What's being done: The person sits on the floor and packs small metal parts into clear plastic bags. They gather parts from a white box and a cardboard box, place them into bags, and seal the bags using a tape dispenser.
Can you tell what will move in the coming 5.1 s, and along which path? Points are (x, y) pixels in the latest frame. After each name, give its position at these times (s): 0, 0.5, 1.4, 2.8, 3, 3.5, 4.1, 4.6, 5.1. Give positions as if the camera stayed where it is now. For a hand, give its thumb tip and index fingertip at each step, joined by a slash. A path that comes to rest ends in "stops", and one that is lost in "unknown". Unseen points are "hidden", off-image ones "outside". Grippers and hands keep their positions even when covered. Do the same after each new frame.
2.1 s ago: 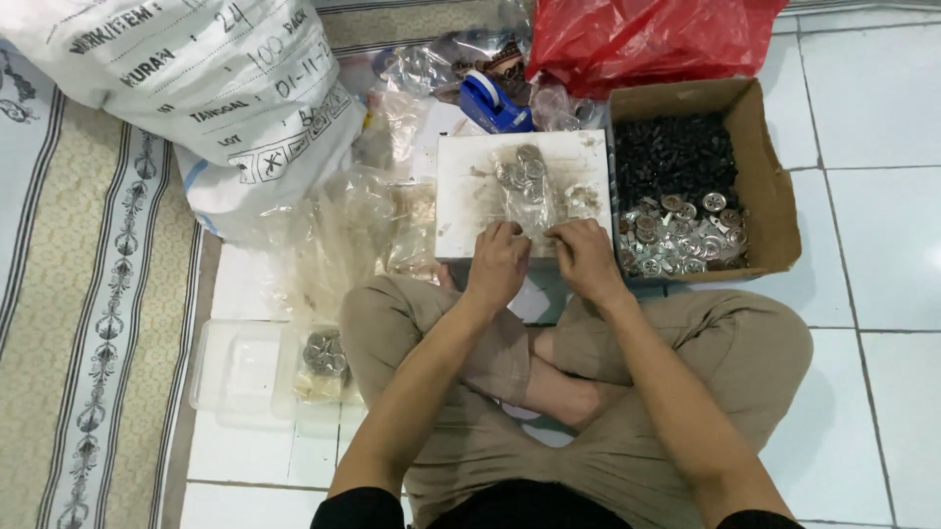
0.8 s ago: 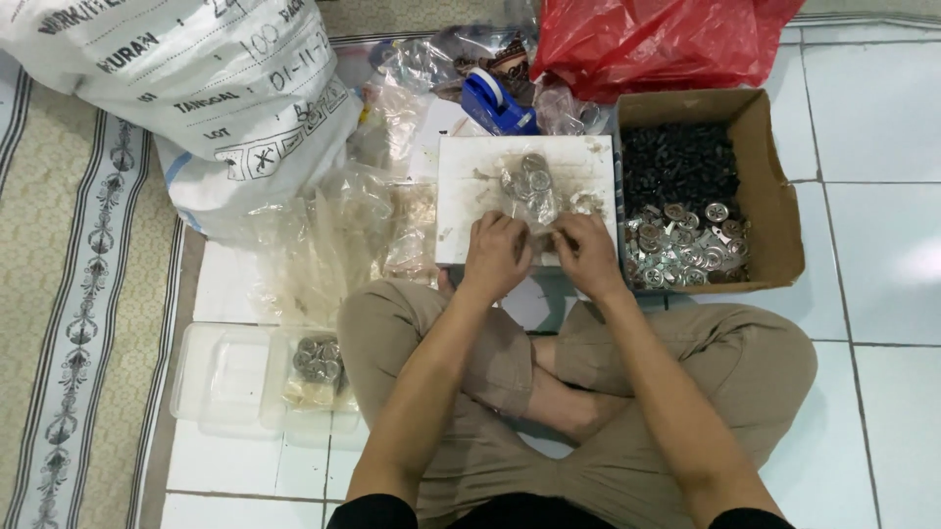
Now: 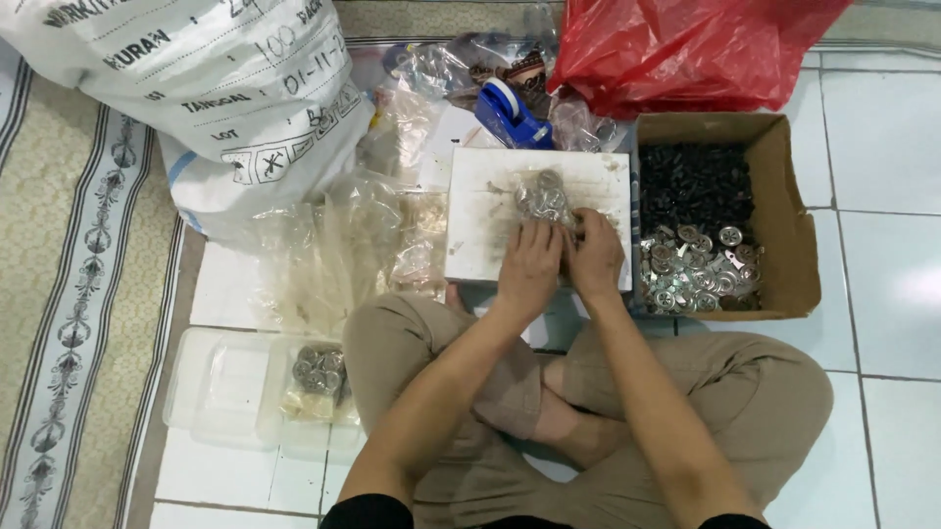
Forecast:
strip of clear tape: hidden hidden (541, 112) (568, 133) (595, 161) (565, 199) (567, 206) stops
left hand: (553, 242)/(556, 232) (575, 269)/(566, 230) (575, 268)/(565, 231) (567, 267)/(560, 230) (573, 274)/(559, 230) (576, 279)/(560, 233) (552, 233)/(543, 212) (543, 230)/(547, 225) (539, 233)/(542, 231)
right hand: (563, 227)/(576, 215) (582, 151)/(585, 136) (536, 114)/(540, 107) (572, 124)/(574, 113) (593, 156)/(598, 148) (557, 218)/(569, 186) (571, 213)/(571, 195) (555, 235)/(560, 183) (554, 239)/(564, 184)

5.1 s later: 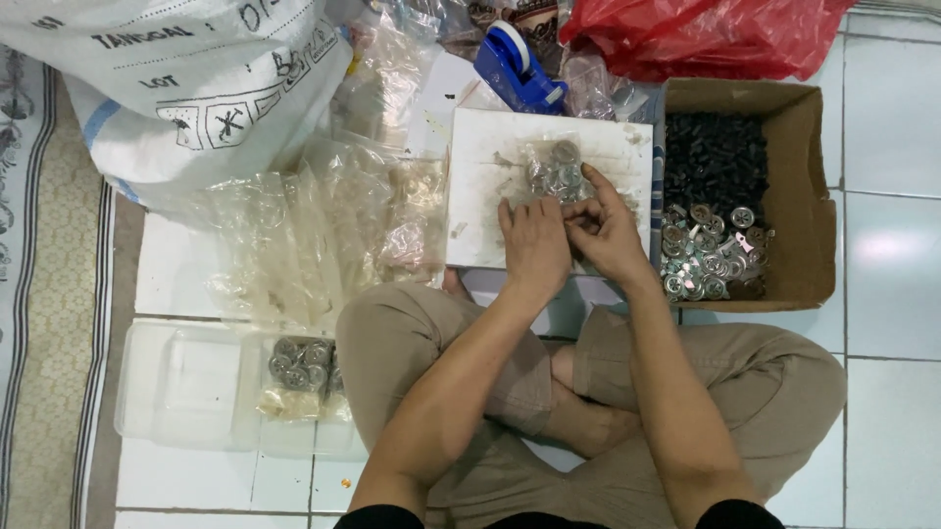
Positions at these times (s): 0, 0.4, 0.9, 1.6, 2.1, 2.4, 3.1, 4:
clear plastic bag of metal parts: (557, 172) (557, 173) (556, 173) (553, 173) (545, 174) (544, 177) (560, 173) (578, 206)
strip of clear tape: (575, 191) (574, 191) (576, 193) (581, 176) (542, 159) (539, 159) hidden hidden
left hand: (550, 221)/(553, 218) (552, 216)/(550, 220) (548, 211)/(549, 213) (549, 222)/(550, 218) (554, 232)/(534, 184) (558, 237)/(532, 180) (552, 226)/(552, 206) (545, 199)/(540, 199)
right hand: (566, 229)/(581, 166) (561, 221)/(581, 165) (567, 216)/(581, 171) (581, 202)/(591, 149) (569, 202)/(541, 131) (563, 201)/(538, 131) (616, 183)/(641, 128) (590, 188)/(596, 201)

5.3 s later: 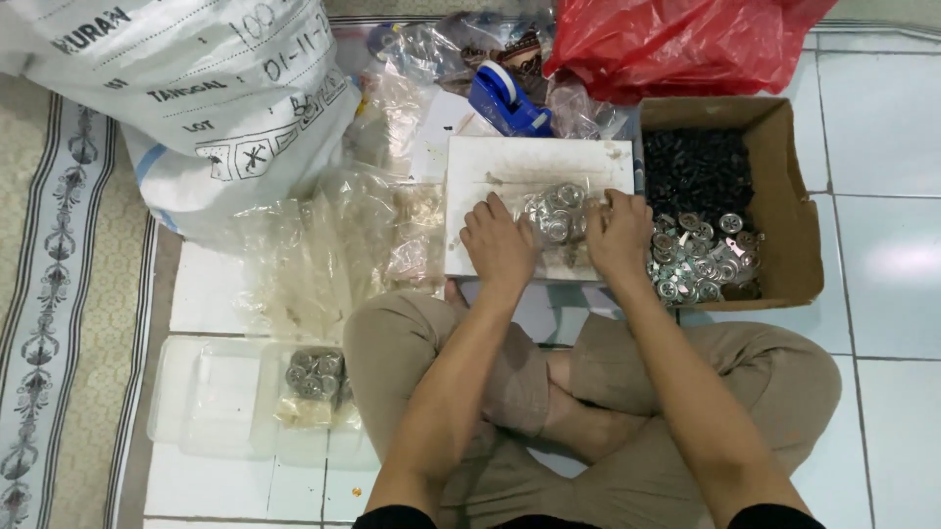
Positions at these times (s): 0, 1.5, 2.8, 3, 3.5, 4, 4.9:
clear plastic bag of metal parts: (556, 215) (304, 387) (317, 375) stops
bunch of round silver metal parts: hidden hidden hidden hidden (677, 226) (617, 211) (555, 214)
left hand: (525, 221)/(491, 198) (321, 432)/(291, 416) (664, 257)/(671, 243) (653, 246)/(655, 235) (673, 236)/(671, 240) (634, 211)/(627, 202) (581, 205)/(580, 174)
right hand: (591, 205)/(607, 194) (322, 374)/(319, 373) (718, 251)/(716, 236) (689, 245)/(676, 236) (708, 241)/(689, 231) (656, 217)/(648, 205) (715, 219)/(720, 205)

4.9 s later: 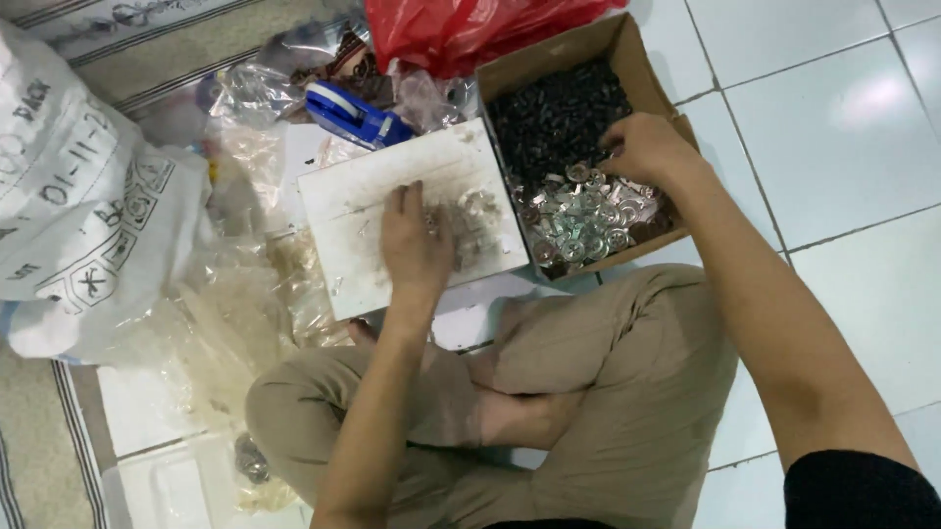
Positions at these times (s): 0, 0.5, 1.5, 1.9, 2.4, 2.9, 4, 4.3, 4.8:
bunch of round silver metal parts: (429, 220) (412, 208) stops
bunch of round silver metal parts: hidden hidden (615, 194) (529, 193) (415, 223) (423, 225) (409, 233) stops
bunch of round silver metal parts: hidden hidden hidden hidden hidden hidden (622, 214) (596, 176) (443, 213)
left hand: (436, 211)/(419, 182) (590, 213)/(594, 203) (612, 196)/(606, 182) (531, 199)/(528, 183) (404, 231)/(400, 211) (422, 219)/(409, 200) (583, 223)/(589, 218) (586, 188)/(587, 169) (433, 216)/(430, 202)
right hand: (599, 166)/(603, 148) (624, 208)/(631, 192) (622, 204)/(625, 193) (536, 206)/(540, 190) (436, 220)/(430, 205) (501, 176)/(489, 162) (626, 217)/(627, 202) (601, 172)/(604, 173) (441, 209)/(451, 207)

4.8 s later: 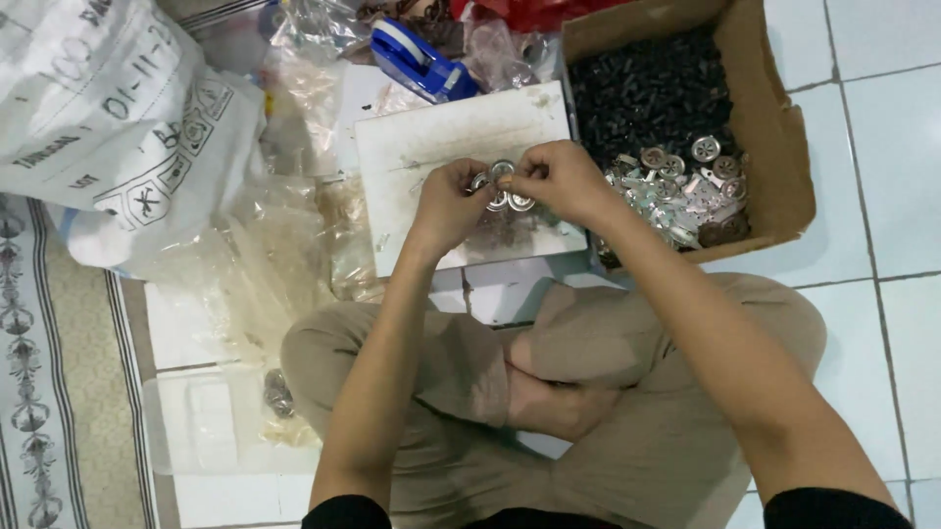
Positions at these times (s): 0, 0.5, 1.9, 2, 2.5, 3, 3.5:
bunch of small black parts: hidden hidden (676, 143) (677, 148) (627, 138) (472, 160) (476, 195)
left hand: (496, 190)/(494, 175) (437, 182)/(433, 151) (650, 151)/(653, 159) (665, 152)/(663, 154) (620, 139)/(618, 134) (468, 162)/(465, 157) (466, 183)/(449, 150)
right hand: (504, 183)/(515, 183) (522, 175)/(511, 155) (685, 176)/(680, 150) (682, 178)/(679, 155) (647, 154)/(639, 132) (485, 175)/(480, 153) (483, 224)/(485, 169)

